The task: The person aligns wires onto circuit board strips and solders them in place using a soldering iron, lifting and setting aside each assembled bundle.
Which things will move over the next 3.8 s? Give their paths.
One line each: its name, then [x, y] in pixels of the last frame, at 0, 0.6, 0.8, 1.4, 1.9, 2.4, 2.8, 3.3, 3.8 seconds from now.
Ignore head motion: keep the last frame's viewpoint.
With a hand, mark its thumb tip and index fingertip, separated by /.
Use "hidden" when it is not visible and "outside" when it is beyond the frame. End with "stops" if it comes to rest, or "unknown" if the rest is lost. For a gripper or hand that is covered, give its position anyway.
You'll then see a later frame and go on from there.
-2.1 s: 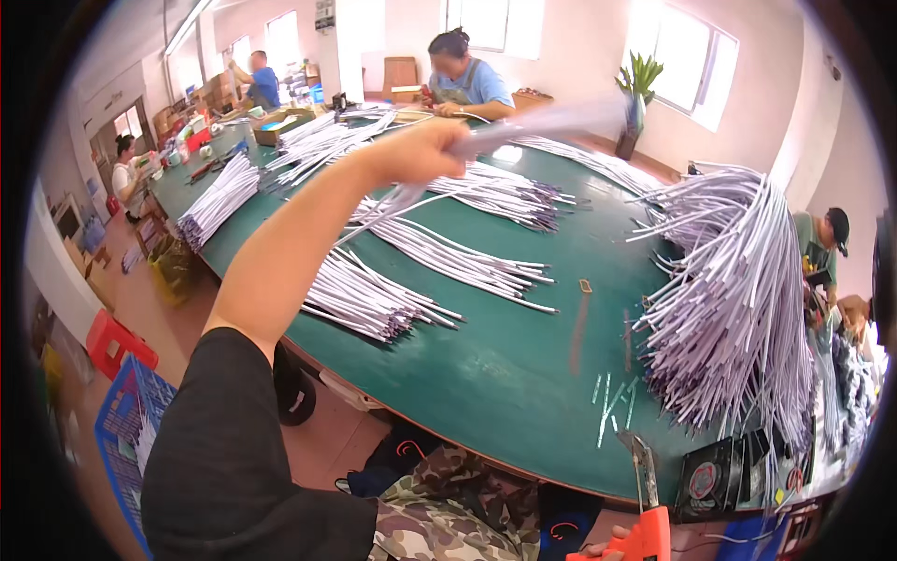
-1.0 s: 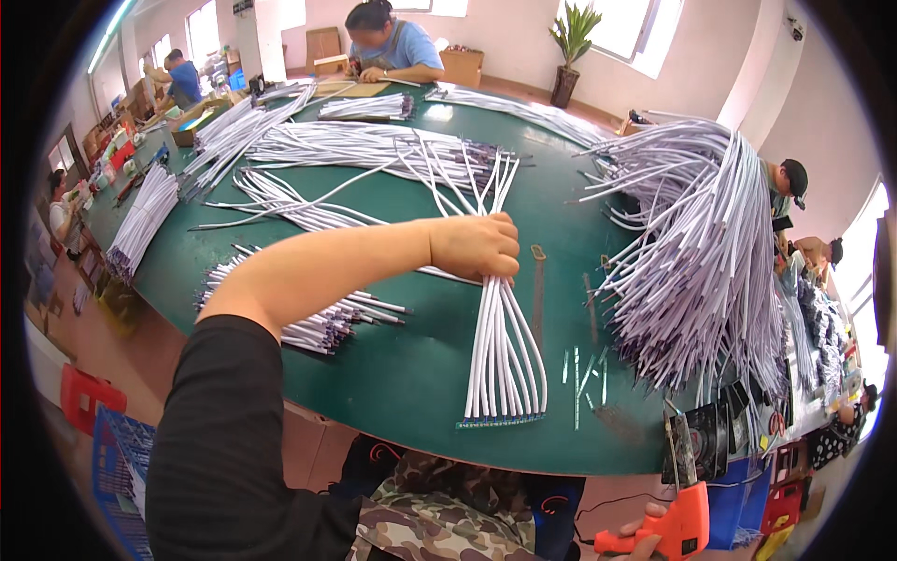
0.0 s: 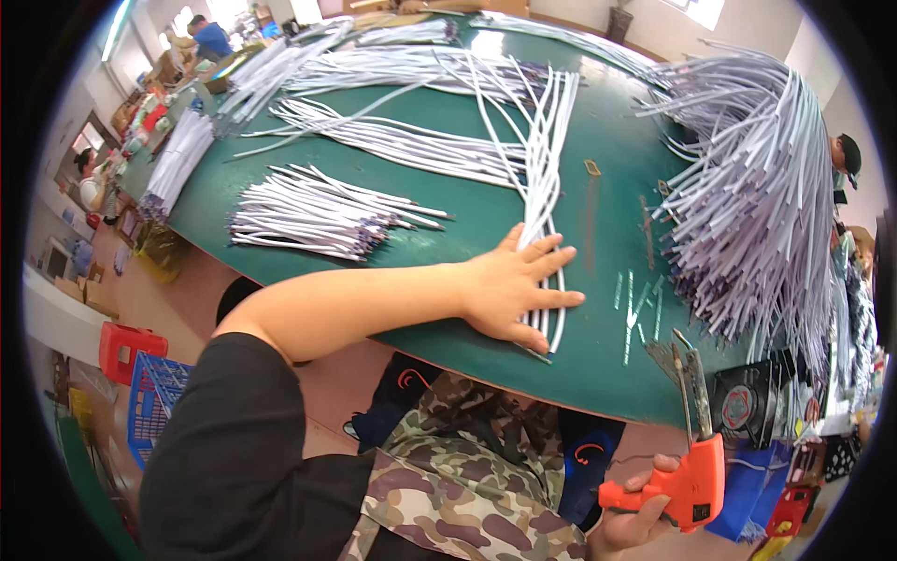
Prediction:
orange soldering gun: [699, 456] [692, 458] [680, 451] [655, 422] [658, 428] [673, 435] [666, 431] [696, 411] [707, 443]
pile of short white wires: [315, 215] [315, 215] [290, 216] [310, 215] [348, 215] stops
left hand: [540, 350]/[577, 296] [469, 309]/[491, 231] [357, 268]/[375, 202] [425, 243]/[410, 193] [411, 187]/[410, 146] [497, 211]/[497, 203] [467, 189]/[461, 181] [386, 266]/[398, 253] [384, 271]/[407, 267]
right hand: [669, 497]/[685, 464] [655, 497]/[685, 452] [645, 492]/[670, 451] [616, 468]/[641, 427] [617, 472]/[639, 434] [635, 475]/[652, 439] [629, 474]/[645, 437] outside/[691, 481] outside/[680, 485]

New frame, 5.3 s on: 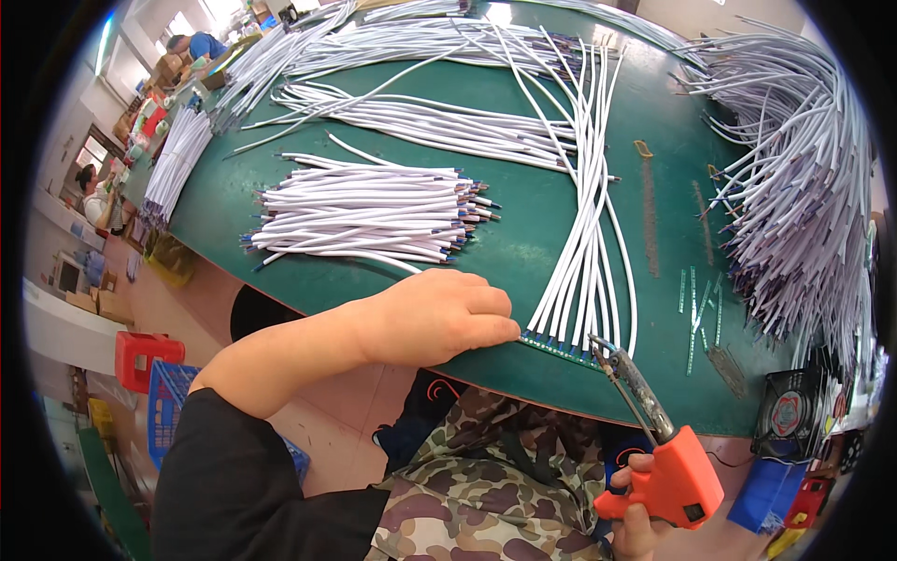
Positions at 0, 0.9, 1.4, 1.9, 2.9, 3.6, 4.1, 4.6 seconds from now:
orange soldering gun: [671, 456] [612, 452] [608, 450] [603, 453] [604, 452] [605, 452] [601, 453] [641, 472]
right hand: [640, 501]/[654, 445] [582, 494]/[592, 463] [583, 485]/[589, 463] [577, 488]/[584, 472] [581, 485]/[585, 473] [580, 484]/[586, 471] [572, 484]/[582, 470] [577, 496]/[598, 463]

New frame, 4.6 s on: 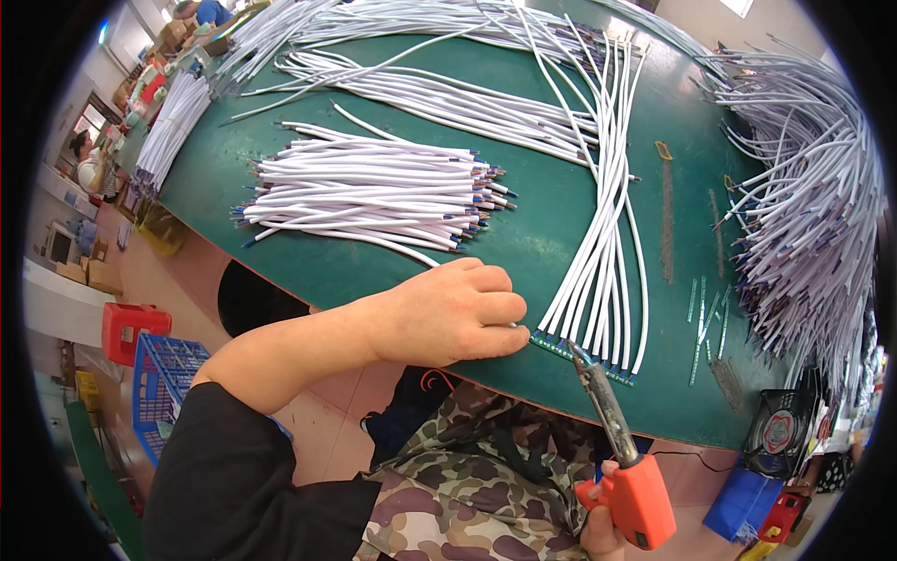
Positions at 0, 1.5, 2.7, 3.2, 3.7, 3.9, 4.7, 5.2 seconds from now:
orange soldering gun: [634, 477] [654, 463] [616, 457] stops
left hand: [488, 347]/[513, 336] [553, 31]/outside [498, 348]/[528, 344] stops
right hand: [569, 497]/[591, 465] [615, 492]/[630, 463] [589, 495]/[595, 476] [576, 499]/[584, 474] [580, 489]/[586, 470] stops

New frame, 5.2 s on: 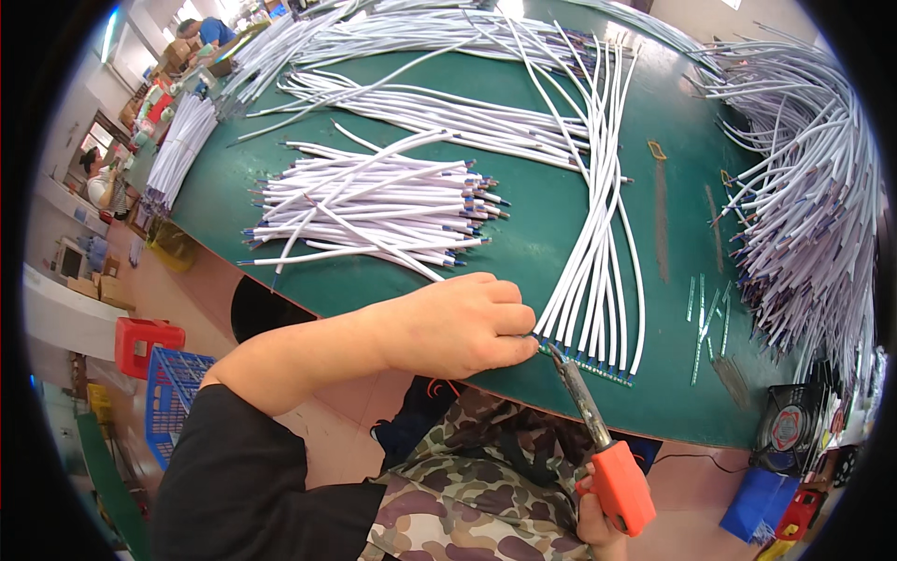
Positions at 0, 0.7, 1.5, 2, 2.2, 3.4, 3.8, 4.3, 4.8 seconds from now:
short white wire: hidden [394, 261] [419, 286] [420, 287] [421, 287] [420, 288] [419, 288] hidden hidden
left hand: [499, 354]/[525, 346] [513, 305]/[560, 302] [513, 358]/[538, 350] [522, 357]/[539, 352] [521, 357]/[538, 351] [514, 360]/[528, 350] [515, 359]/[538, 349] [486, 263]/[503, 241] [458, 137]/[491, 118]

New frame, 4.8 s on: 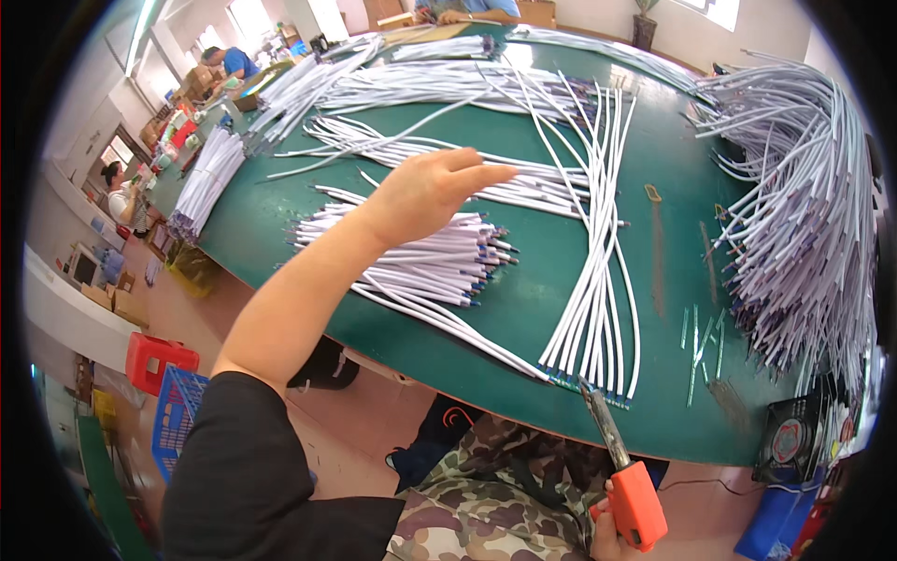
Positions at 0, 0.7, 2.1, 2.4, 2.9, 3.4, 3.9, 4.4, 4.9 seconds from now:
orange soldering gun: [631, 481] [630, 488] [619, 488] [616, 490] [609, 492] [627, 497] [629, 487] [635, 480] [634, 488]
short white wire: hidden [428, 333] [446, 327] [447, 327] [447, 328] [447, 327] [434, 322] hidden hidden
short white wire: hidden hidden hidden hidden hidden hidden hidden [390, 191] [422, 316]
left hand: [473, 191]/[501, 174] [527, 384]/[555, 375] [529, 393]/[547, 385] [527, 394]/[544, 384] [528, 394]/[543, 385] [524, 395]/[540, 384] [529, 373]/[552, 363] [464, 198]/[467, 187] [554, 358]/[586, 344]
right hand: [597, 510]/[604, 488] [600, 521]/[611, 492] [593, 516]/[597, 501] [589, 514]/[594, 504] [588, 513]/[593, 503] [600, 521]/[603, 506] [602, 512]/[607, 493] [604, 502]/[609, 481] [603, 520]/[615, 496]

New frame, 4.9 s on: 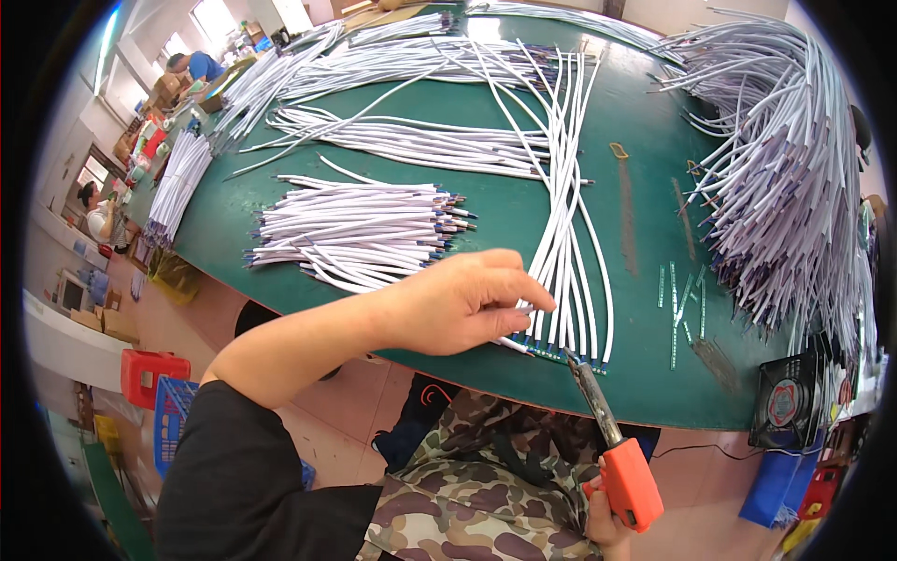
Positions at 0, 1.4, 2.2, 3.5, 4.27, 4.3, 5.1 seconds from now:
orange soldering gun: [624, 459] [618, 462] [611, 464] [604, 464] [622, 458] stops
short white wire: [376, 289] [428, 281] [428, 283] [428, 286] hidden hidden hidden
left hand: [517, 323]/[551, 306] [519, 358]/[529, 355] [516, 362]/[535, 355] [516, 362]/[533, 355] [482, 313]/[494, 298] [469, 284]/[481, 266] [467, 213]/[524, 211]

